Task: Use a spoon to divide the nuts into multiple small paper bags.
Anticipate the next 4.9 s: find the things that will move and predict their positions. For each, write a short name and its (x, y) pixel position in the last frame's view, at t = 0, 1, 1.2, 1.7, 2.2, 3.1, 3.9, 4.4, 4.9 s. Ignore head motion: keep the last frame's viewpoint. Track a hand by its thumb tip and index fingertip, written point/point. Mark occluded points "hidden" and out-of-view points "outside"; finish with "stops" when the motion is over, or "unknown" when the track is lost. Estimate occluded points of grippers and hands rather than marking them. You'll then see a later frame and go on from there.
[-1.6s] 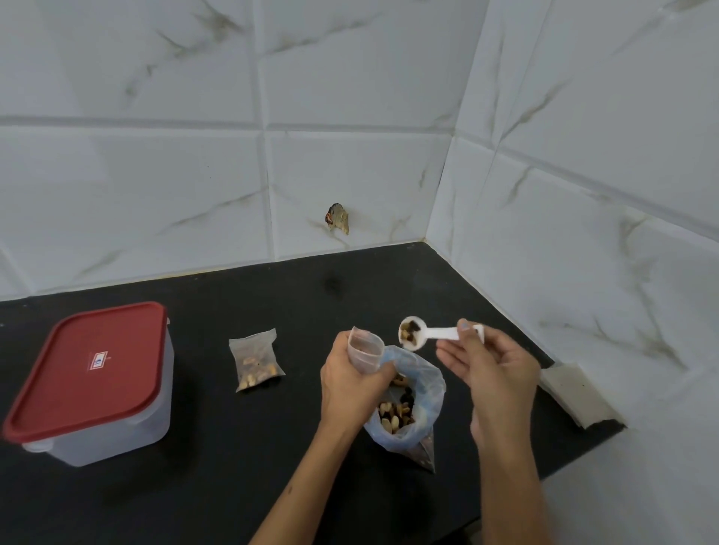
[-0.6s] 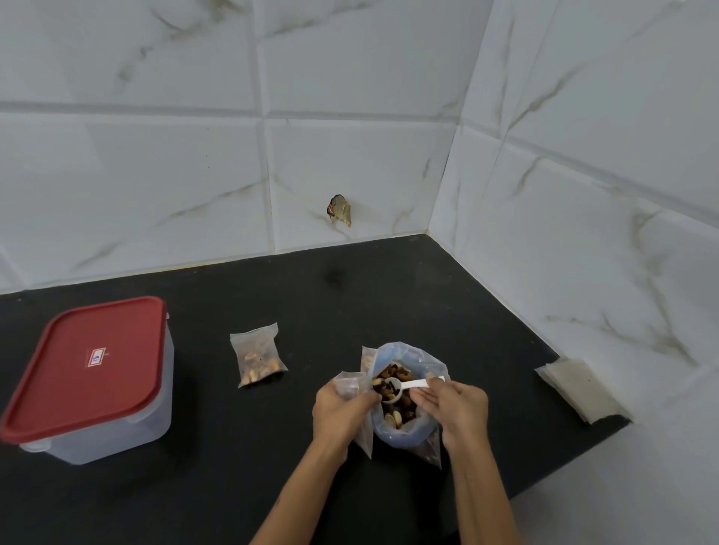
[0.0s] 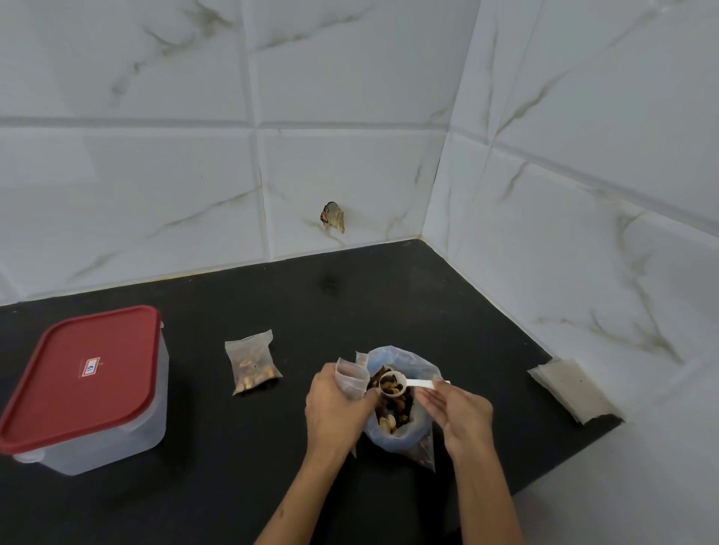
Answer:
white plastic measuring spoon: (412, 383) (411, 344) (409, 341) (443, 323) (401, 379) (402, 384) (398, 381) (400, 380) (418, 378)
small translucent paper bag: (352, 384) (384, 354) (385, 354) (373, 351) (343, 396) (349, 398) (349, 393) (346, 394) (340, 391)
left hand: (378, 389)/(355, 370) (414, 360)/(397, 337) (412, 358)/(395, 336) (398, 361)/(381, 339) (366, 391)/(351, 378) (366, 395)/(359, 383) (365, 393)/(359, 379) (363, 394)/(363, 380) (369, 389)/(350, 376)
right hand: (430, 385)/(430, 385) (427, 347)/(418, 336) (423, 347)/(416, 337) (469, 320)/(465, 312) (409, 367)/(406, 373) (419, 380)/(419, 381) (412, 374)/(409, 375) (415, 379)/(414, 379) (435, 377)/(435, 374)

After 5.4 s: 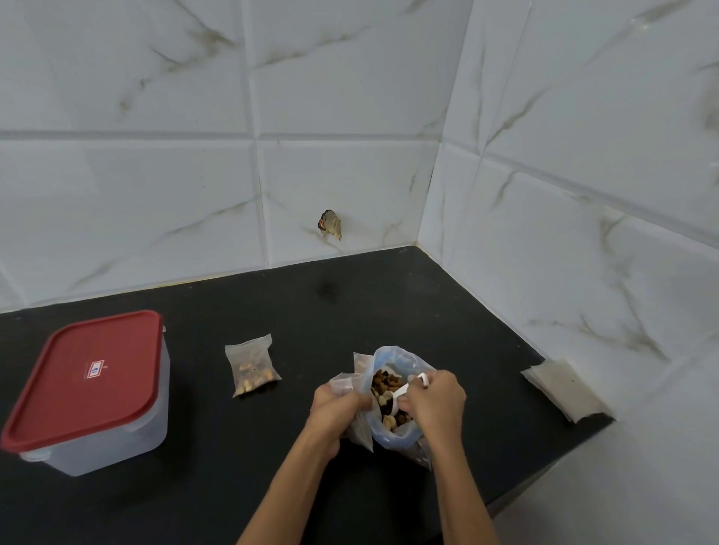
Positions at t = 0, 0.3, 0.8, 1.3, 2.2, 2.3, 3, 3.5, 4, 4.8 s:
white plastic measuring spoon: (404, 389) (397, 388) (420, 380) (408, 342) (437, 337) (424, 362) (411, 398) stops
small translucent paper bag: (352, 405) (350, 407) (356, 375) (382, 356) (365, 349) (361, 350) (349, 378) (323, 369) (332, 395) (331, 396)
left hand: (372, 406)/(363, 387) (371, 413)/(364, 391) (375, 387)/(358, 364) (402, 366)/(384, 348) (398, 360)/(368, 336) (403, 357)/(366, 338) (326, 328)/(358, 345) (307, 343)/(313, 341) (319, 365)/(329, 364) (320, 368)/(325, 367)
right hand: (411, 378)/(411, 382) (413, 388)/(412, 388) (436, 384)/(436, 382) (422, 337)/(414, 333) (458, 329)/(459, 321) (441, 359)/(444, 351) (356, 363)/(371, 335) (355, 350)/(343, 337) (325, 365)/(322, 357) (330, 376)/(329, 376)

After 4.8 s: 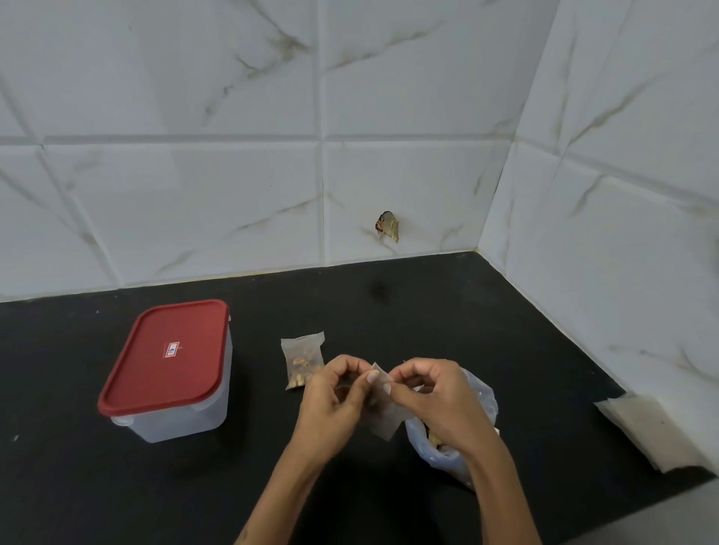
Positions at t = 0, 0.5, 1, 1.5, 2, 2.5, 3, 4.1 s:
small translucent paper bag: (383, 407) (379, 421) (351, 418) (311, 393) (311, 380) stops
left hand: (373, 375)/(378, 375) (376, 390)/(385, 394) (337, 383)/(346, 392) (285, 366)/(301, 371) (291, 365)/(285, 355) (307, 342)/(292, 322) (585, 356)/(582, 366) (663, 356)/(610, 319)
right hand: (383, 384)/(381, 384) (381, 398)/(380, 398) (383, 403)/(381, 406) (335, 365)/(333, 366) (329, 353)/(327, 352) (339, 333)/(355, 321) (660, 423)/(673, 422) (672, 399)/(675, 395)

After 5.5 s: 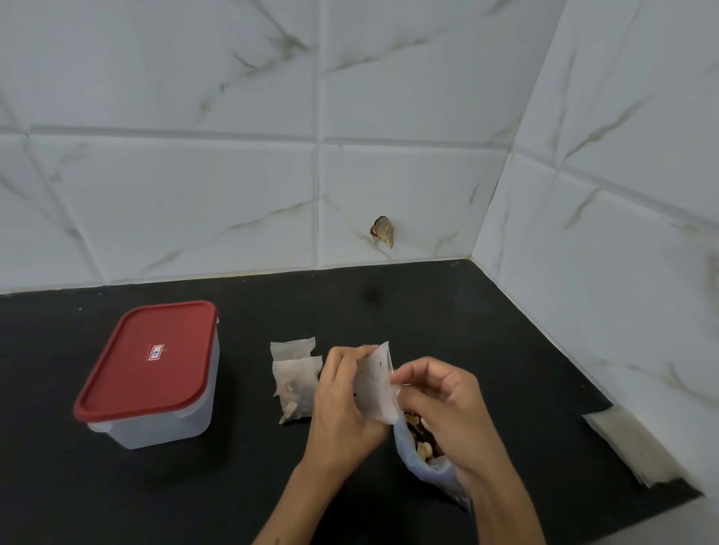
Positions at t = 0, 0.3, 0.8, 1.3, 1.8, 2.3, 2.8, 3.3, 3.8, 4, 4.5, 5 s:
white plastic measuring spoon: (449, 427) (449, 427) (449, 427) (449, 427) (449, 427) (449, 427) (449, 417) (435, 398) (433, 414) (423, 403) (446, 406) (443, 415)
small translucent paper bag: (376, 385) (383, 391) (394, 408) (401, 420) (408, 422) (385, 409) (381, 408) (381, 412) (384, 414) (382, 416) stops
left hand: (402, 397)/(382, 349) (406, 405)/(385, 360) (411, 424)/(398, 377) (424, 433)/(408, 385) (417, 435)/(408, 385) (412, 426)/(391, 397) (412, 422)/(383, 399) (408, 420)/(392, 411) (414, 421)/(405, 411) (411, 423)/(404, 412) stops
right hand: (396, 397)/(387, 385) (404, 398)/(396, 385) (404, 418)/(386, 396) (404, 415)/(383, 397) (401, 424)/(397, 397) (471, 427)/(493, 428) (447, 414)/(451, 411) (435, 401)/(434, 399) (438, 412)/(437, 413) (427, 406)/(426, 410) (446, 397)/(452, 392) (452, 406)/(457, 404)

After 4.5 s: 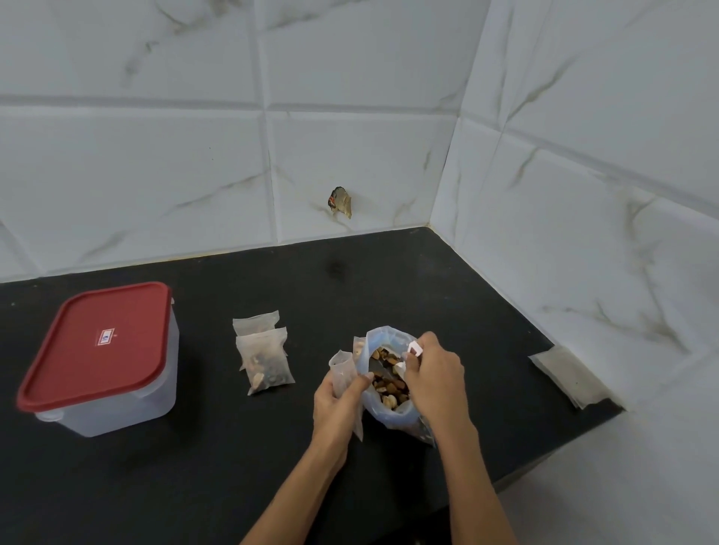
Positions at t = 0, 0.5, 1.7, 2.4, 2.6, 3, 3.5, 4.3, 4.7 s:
white plastic measuring spoon: (407, 358) (404, 367) (410, 361) (425, 315) (407, 312) (406, 324) (394, 386) (389, 384) (408, 355)
small translucent paper bag: (344, 378) (346, 380) (353, 365) (391, 350) (392, 349) (394, 352) (349, 364) stops
left hand: (370, 377)/(365, 370) (371, 379)/(366, 371) (381, 379)/(359, 361) (418, 358)/(389, 335) (418, 355)/(393, 337) (421, 360)/(398, 343) (379, 374)/(357, 361) (380, 372)/(364, 361) (373, 370)/(360, 363)
right hand: (405, 351)/(411, 345) (413, 359)/(417, 357) (427, 365)/(426, 367) (450, 316)/(450, 314) (421, 320)/(424, 318) (414, 338)/(416, 332) (398, 374)/(393, 367) (399, 368)/(386, 376) (411, 353)/(414, 348)

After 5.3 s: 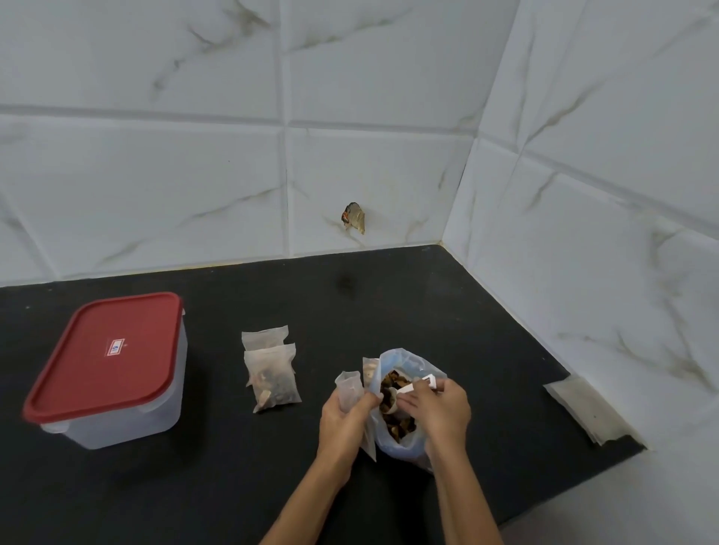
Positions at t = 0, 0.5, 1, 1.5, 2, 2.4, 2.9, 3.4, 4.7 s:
white plastic measuring spoon: (408, 389) (408, 387) (429, 392) (419, 373) (408, 386) (410, 389) (409, 389) (410, 386) (418, 349)
small translucent paper bag: (352, 396) (353, 396) (354, 384) (350, 381) (353, 380) (357, 381) (352, 378) (365, 386) (396, 364)
left hand: (379, 398)/(374, 388) (382, 398)/(378, 387) (381, 390)/(373, 379) (377, 384)/(371, 381) (377, 380)/(372, 380) (384, 384)/(376, 379) (380, 380)/(369, 378) (392, 393)/(369, 382) (423, 371)/(403, 361)
right hand: (417, 383)/(420, 379) (419, 385)/(417, 382) (441, 394)/(440, 394) (421, 370)/(423, 376) (411, 385)/(412, 382) (416, 387)/(417, 386) (419, 389)/(427, 387) (416, 383)/(416, 384) (419, 348)/(421, 347)

